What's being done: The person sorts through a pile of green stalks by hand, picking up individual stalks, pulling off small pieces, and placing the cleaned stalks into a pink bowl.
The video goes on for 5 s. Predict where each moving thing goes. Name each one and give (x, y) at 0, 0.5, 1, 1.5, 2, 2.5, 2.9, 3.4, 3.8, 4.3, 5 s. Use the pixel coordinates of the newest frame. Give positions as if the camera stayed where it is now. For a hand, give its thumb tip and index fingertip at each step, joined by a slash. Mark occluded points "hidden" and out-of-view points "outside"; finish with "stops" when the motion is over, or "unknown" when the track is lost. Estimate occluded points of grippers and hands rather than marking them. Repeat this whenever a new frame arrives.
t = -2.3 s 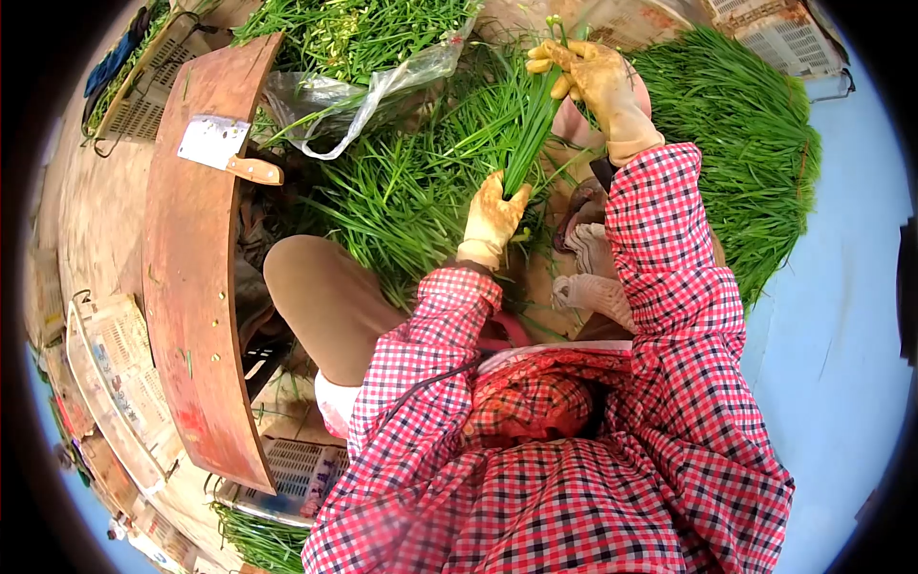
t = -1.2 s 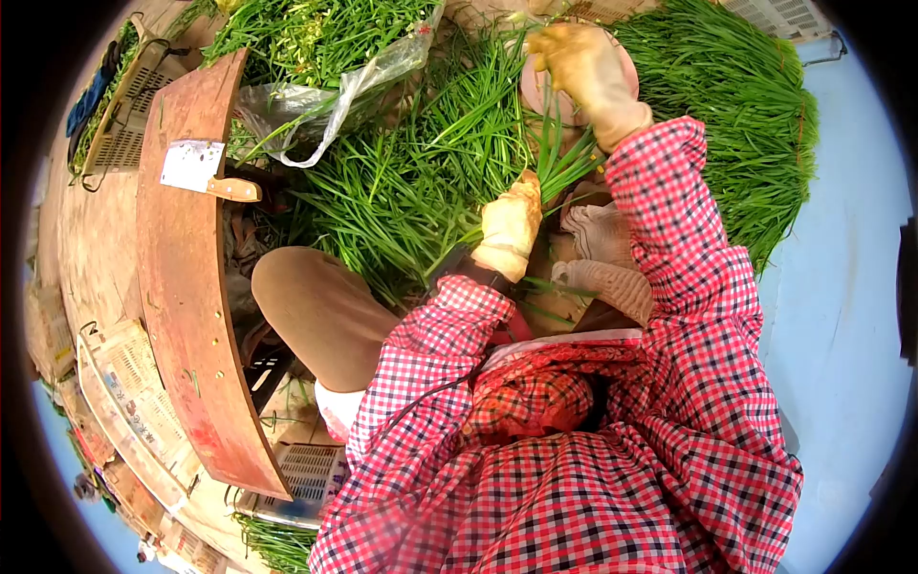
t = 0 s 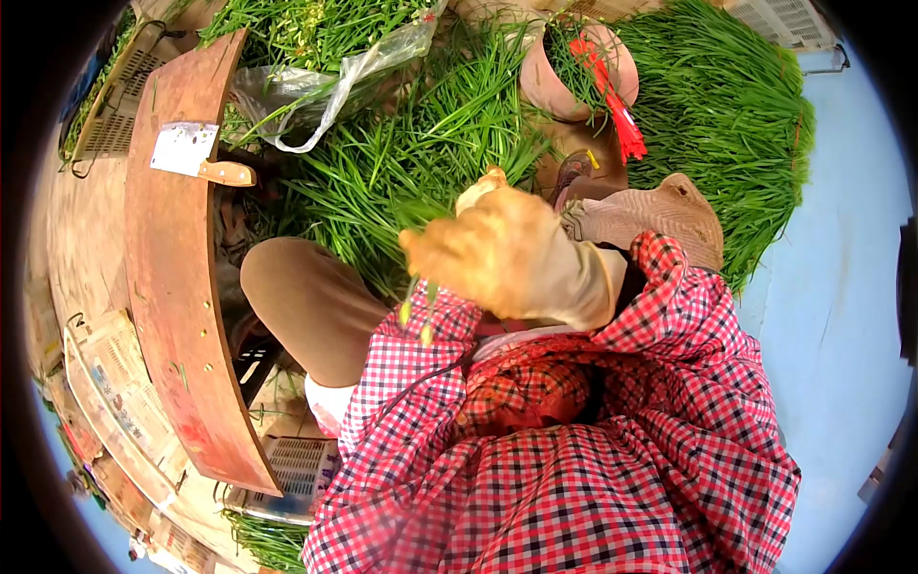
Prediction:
bundle of red ties: (614, 100) (614, 100) (614, 100) (614, 100) (614, 100) (614, 100) (614, 100) (614, 100) (614, 100) (614, 100) (687, 64)
bunch of flat green leaves: (438, 215) (523, 151) (532, 155) (524, 165) (531, 193) (531, 209) (546, 207) (518, 188) (511, 171) (496, 158) (483, 153)
few budded green stalks: (423, 265) (617, 41) (545, 86) (517, 124) (525, 153) (538, 174) (556, 157) (588, 151) (637, 66) hidden hidden
left hand: (501, 186)/(498, 167) (504, 186)/(494, 146) (509, 193)/(503, 151) (505, 190)/(497, 172) (509, 205)/(506, 190) (512, 213)/(511, 200) (521, 210)/(526, 193) (493, 211)/(493, 191) (487, 203)/(481, 187) (484, 201)/(478, 188) (480, 192)/(473, 185)
right hand: (447, 245)/(429, 227) (657, 25)/(620, 23) (534, 58)/(530, 70) (505, 109)/(502, 128) (518, 166)/(520, 170) (534, 188)/(536, 187) (551, 161)/(540, 169) (590, 160)/(581, 154) (640, 77)/(638, 69) (640, 81)/(648, 75) (670, 136)/(672, 140)

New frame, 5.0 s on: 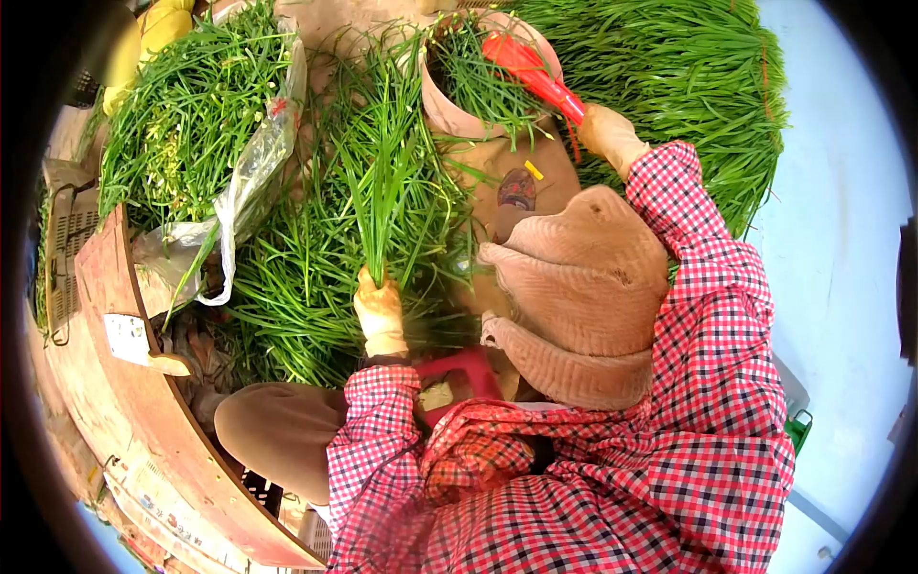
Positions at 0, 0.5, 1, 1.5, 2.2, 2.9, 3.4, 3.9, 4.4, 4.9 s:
bundle of red ties: (539, 79) (590, 105) (601, 194) (564, 184) (521, 160) stops
bunch of flat green leaves: (379, 227) (370, 222) (360, 227) (353, 225) (344, 220) (355, 222) (352, 227) (367, 214) (372, 218) (349, 223)
few budded green stalks: hidden hidden hidden hidden hidden hidden hidden (408, 112) (397, 141) (396, 141)
left hand: (387, 269)/(379, 263) (384, 276)/(372, 263) (384, 277)/(379, 261) (373, 273)/(375, 270) (364, 261)/(367, 255) (370, 250)/(377, 251) (363, 254)/(372, 259) (377, 258)/(384, 252) (384, 258)/(389, 253) (361, 255)/(376, 256)
right hand: (580, 127)/(585, 128) (643, 178)/(646, 172) (610, 268)/(613, 258) (591, 247)/(603, 236) (422, 181)/(433, 172) (372, 163)/(377, 174) (341, 214)/(329, 213) (400, 108)/(403, 102) (375, 142)/(388, 146) (387, 133)/(382, 139)

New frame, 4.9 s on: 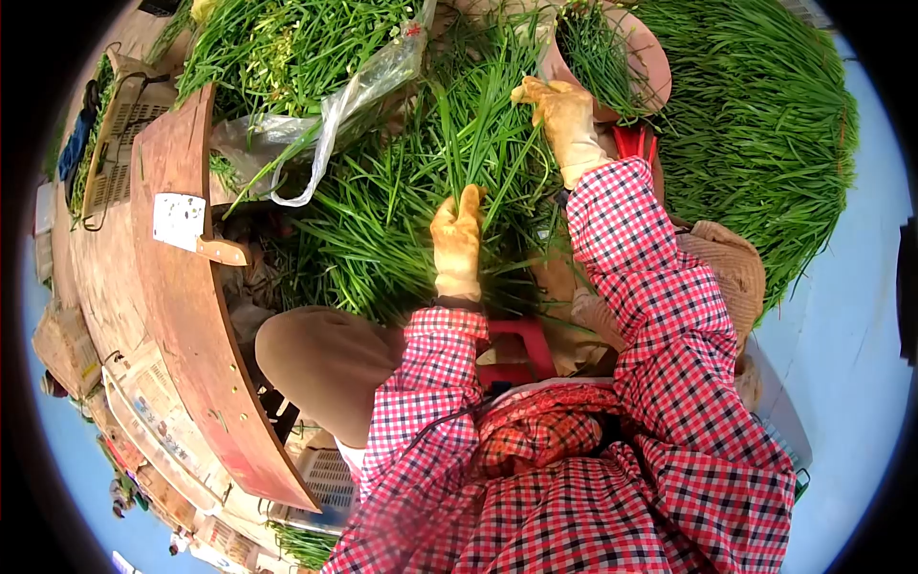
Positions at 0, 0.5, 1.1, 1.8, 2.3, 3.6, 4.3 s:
bunch of flat green leaves: (468, 155) (445, 162) (476, 152) (492, 157) (442, 180) hidden hidden
few budded green stalks: (534, 92) (536, 68) (571, 102) (540, 98) (514, 92) (608, 58) hidden
left hand: (473, 189)/(485, 197) (457, 195)/(468, 204) (475, 196)/(488, 199) (490, 201)/(497, 209) (451, 214)/(454, 227) (412, 194)/(388, 193) (456, 232)/(451, 228)
right hand: (528, 81)/(519, 86) (543, 50)/(526, 61) (571, 80)/(556, 86) (523, 77)/(517, 84) (470, 102)/(471, 102) (607, 89)/(615, 87) (486, 148)/(463, 122)

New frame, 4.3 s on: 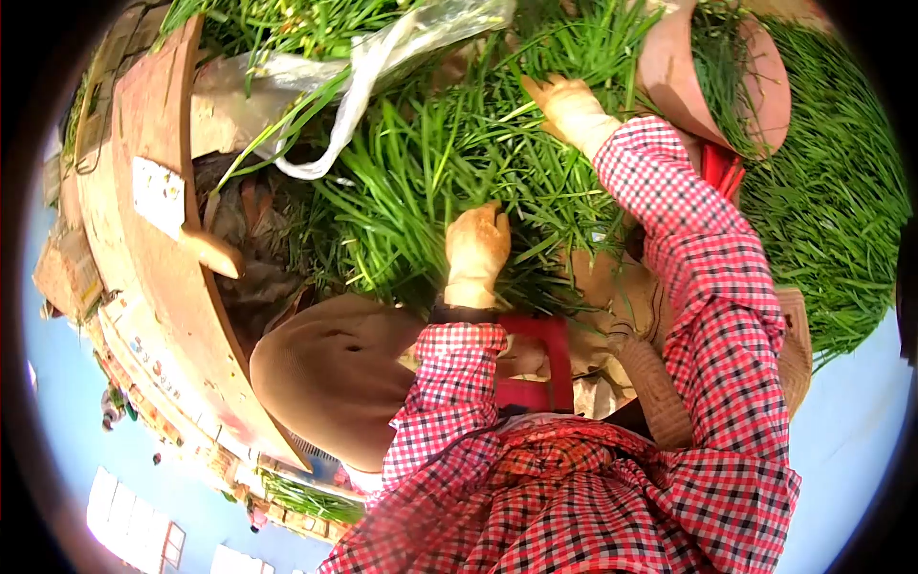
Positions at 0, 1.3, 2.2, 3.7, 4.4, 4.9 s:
bunch of long green leaves: (595, 57) (616, 174) (609, 151) (572, 134) (558, 128) (607, 158)
left hand: (504, 215)/(497, 205) (555, 208)/(575, 207) (600, 223)/(608, 229) (586, 199)/(600, 198) (557, 192)/(571, 193) (570, 206)/(578, 198)
right hand: (551, 116)/(528, 80) (565, 245)/(573, 243) (665, 110)/(677, 88) (697, 109)/(674, 85) (747, 140)/(728, 106) (677, 57)/(643, 47)

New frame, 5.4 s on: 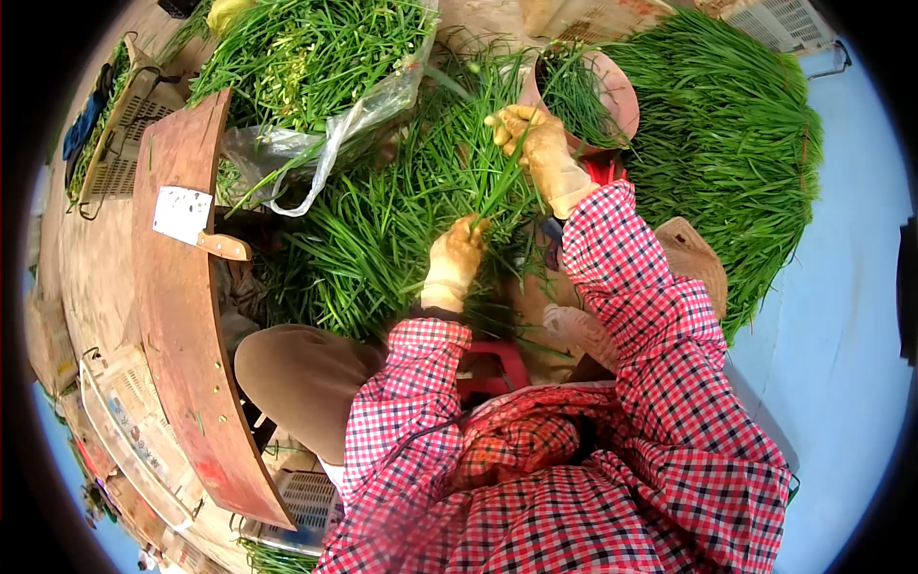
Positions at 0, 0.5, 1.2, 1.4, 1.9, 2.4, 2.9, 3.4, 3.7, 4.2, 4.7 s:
bunch of long green leaves: (498, 187) (493, 207) (419, 181) (420, 179) (391, 188) hidden hidden hidden hidden hidden hidden
long thick green stalk: hidden hidden hidden hidden hidden hidden hidden (482, 104) (478, 100) (444, 120) (314, 180)
left hand: (474, 227)/(477, 216) (456, 240)/(458, 233) (434, 213)/(447, 219) (436, 214)/(449, 219) (413, 240)/(411, 246) (394, 210)/(380, 208) (439, 215)/(435, 211) (465, 168)/(450, 169) (480, 132)/(472, 130) (459, 141)/(456, 140) (372, 136)/(365, 125)
right hand: (503, 109)/(491, 119) (567, 148)/(566, 147) (500, 155)/(504, 162) (455, 156)/(450, 163) (406, 171)/(400, 166) (517, 151)/(527, 152) (505, 151)/(517, 155) (502, 169)/(517, 159) (497, 169)/(508, 153) (512, 160)/(520, 155) (487, 165)/(474, 164)

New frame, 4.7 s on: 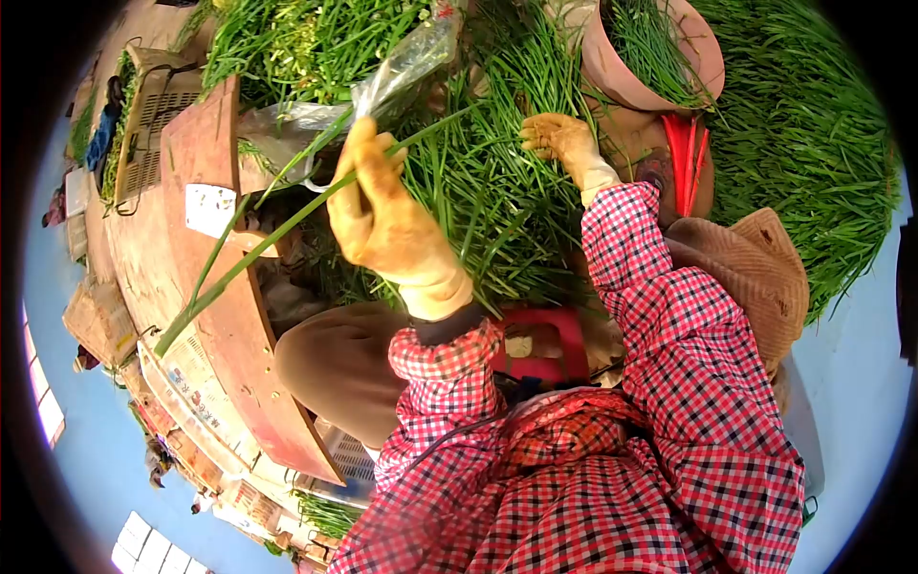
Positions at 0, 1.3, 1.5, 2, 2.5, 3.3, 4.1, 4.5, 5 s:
long thick green stalk: (308, 210) (413, 211) (407, 229) hidden hidden hidden hidden hidden hidden
handful of green stalks: hidden hidden hidden (575, 105) (557, 87) (523, 85) (543, 102) (538, 96) (535, 105)
left hand: (367, 144)/(362, 125) (414, 198)/(421, 183) (400, 215)/(410, 207) (432, 187)/(466, 198) (493, 153)/(506, 159) (543, 121)/(526, 121) (558, 141)/(529, 131) (557, 126)/(553, 116) (548, 142)/(553, 139)
right hand: (541, 124)/(527, 121) (538, 104)/(523, 103) (621, 64)/(605, 53) (591, 94)/(599, 91) (557, 133)/(567, 135) (578, 77)/(589, 71) (530, 47)/(526, 51) (553, 35)/(539, 41) (586, 39)/(570, 36)

